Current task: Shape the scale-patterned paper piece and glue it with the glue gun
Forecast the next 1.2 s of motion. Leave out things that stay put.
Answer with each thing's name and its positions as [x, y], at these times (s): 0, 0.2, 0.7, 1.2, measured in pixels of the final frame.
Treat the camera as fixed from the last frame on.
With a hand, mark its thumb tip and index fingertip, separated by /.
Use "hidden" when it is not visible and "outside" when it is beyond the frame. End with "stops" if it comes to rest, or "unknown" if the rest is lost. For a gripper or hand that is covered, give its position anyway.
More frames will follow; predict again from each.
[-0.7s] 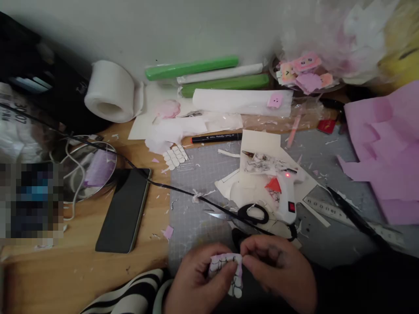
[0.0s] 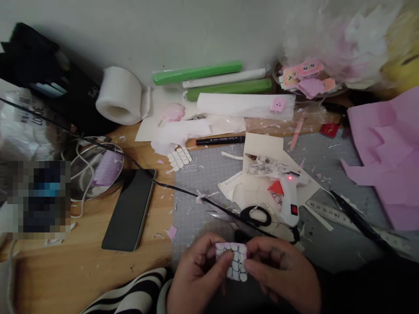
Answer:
scale-patterned white and pink paper piece: [232, 261] [233, 258] [236, 264] [237, 283]
left hand: [236, 251]/[229, 258] [229, 245]/[224, 249] [230, 248]/[227, 254] [235, 263]/[239, 268]
right hand: [240, 263]/[241, 266] [241, 258]/[247, 264] [245, 267]/[249, 266] [242, 279]/[245, 279]

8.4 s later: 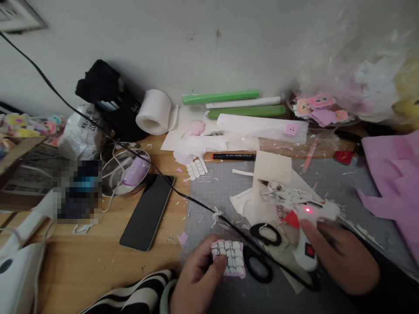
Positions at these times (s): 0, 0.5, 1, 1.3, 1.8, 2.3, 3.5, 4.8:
scale-patterned white and pink paper piece: [229, 258] [259, 281] [254, 284] [255, 292] [252, 295] [252, 296] [252, 301] [250, 294]
white hot glue gun with red trigger: [301, 212] [294, 206] stops
right hand: [299, 219]/[320, 251] [269, 263]/[264, 277] [262, 273]/[261, 288] [262, 272]/[260, 285] [263, 279]/[260, 286] [264, 285]/[261, 290] [263, 286]/[262, 290] [263, 289]/[261, 295]

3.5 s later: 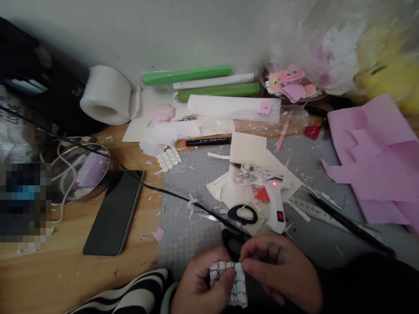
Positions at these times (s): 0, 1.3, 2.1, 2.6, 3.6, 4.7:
scale-patterned white and pink paper piece: [230, 281] [228, 274] [225, 274] [226, 275] [225, 275] [223, 268]
left hand: [237, 266]/[227, 288] [237, 267]/[235, 276] [235, 266]/[232, 281] [233, 270]/[233, 283] [236, 268]/[232, 282] [232, 266]/[231, 275]
right hand: [239, 265]/[240, 268] [240, 266]/[239, 272] [240, 272]/[239, 274] [239, 273]/[238, 274] [238, 266]/[237, 272] [238, 266]/[237, 270]

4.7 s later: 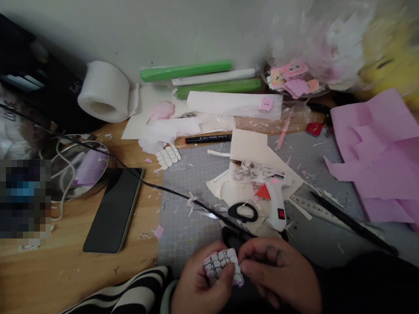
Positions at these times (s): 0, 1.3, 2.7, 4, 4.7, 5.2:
scale-patterned white and pink paper piece: [223, 266] [222, 261] [225, 261] [225, 264] [220, 255] [221, 258]
left hand: [232, 264]/[231, 273] [226, 261]/[229, 256] [226, 263]/[225, 251] [227, 267]/[231, 254] [223, 257]/[224, 250] [226, 260]/[229, 253]
right hand: [238, 264]/[237, 268] [239, 256]/[239, 264] [239, 259]/[239, 264] [241, 275]/[238, 275] [238, 268]/[233, 271] [236, 266]/[237, 270]

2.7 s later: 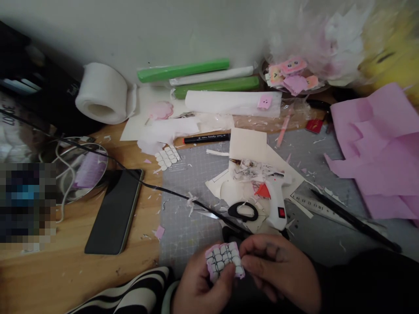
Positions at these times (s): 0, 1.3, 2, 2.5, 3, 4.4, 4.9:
scale-patterned white and pink paper piece: [225, 261] [225, 264] [220, 255] [221, 258] [219, 259] [217, 256] [216, 253]
left hand: [227, 263]/[226, 251] [228, 267]/[232, 253] [224, 257]/[225, 250] [227, 260]/[230, 253] [233, 257]/[233, 270] [236, 254]/[230, 252] unknown
right hand: [239, 259]/[239, 264] [242, 275]/[239, 275] [238, 268]/[233, 271] [237, 265]/[238, 270] [240, 253]/[239, 262] [259, 230]/[260, 258] [264, 204]/[285, 214]

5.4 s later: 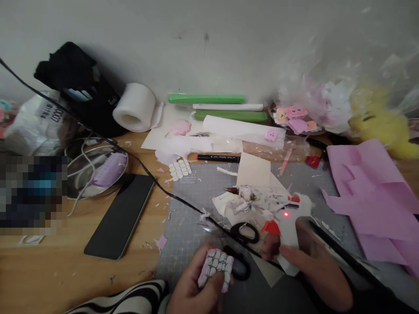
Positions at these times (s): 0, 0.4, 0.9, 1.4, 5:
scale-patterned white and pink paper piece: [217, 269] [210, 257] [201, 251] [198, 248] [206, 256]
white hot glue gun with red trigger: [278, 215] [283, 227] [285, 254] [284, 260] [285, 257]
left hand: [224, 266]/[218, 247] [214, 256]/[217, 254] [207, 248]/[210, 280] [203, 245]/[209, 274] [209, 255]/[211, 287]
right hand: [276, 241]/[276, 239] [265, 247]/[286, 256] [269, 261]/[278, 265] [270, 269]/[281, 268] [273, 266]/[277, 263]

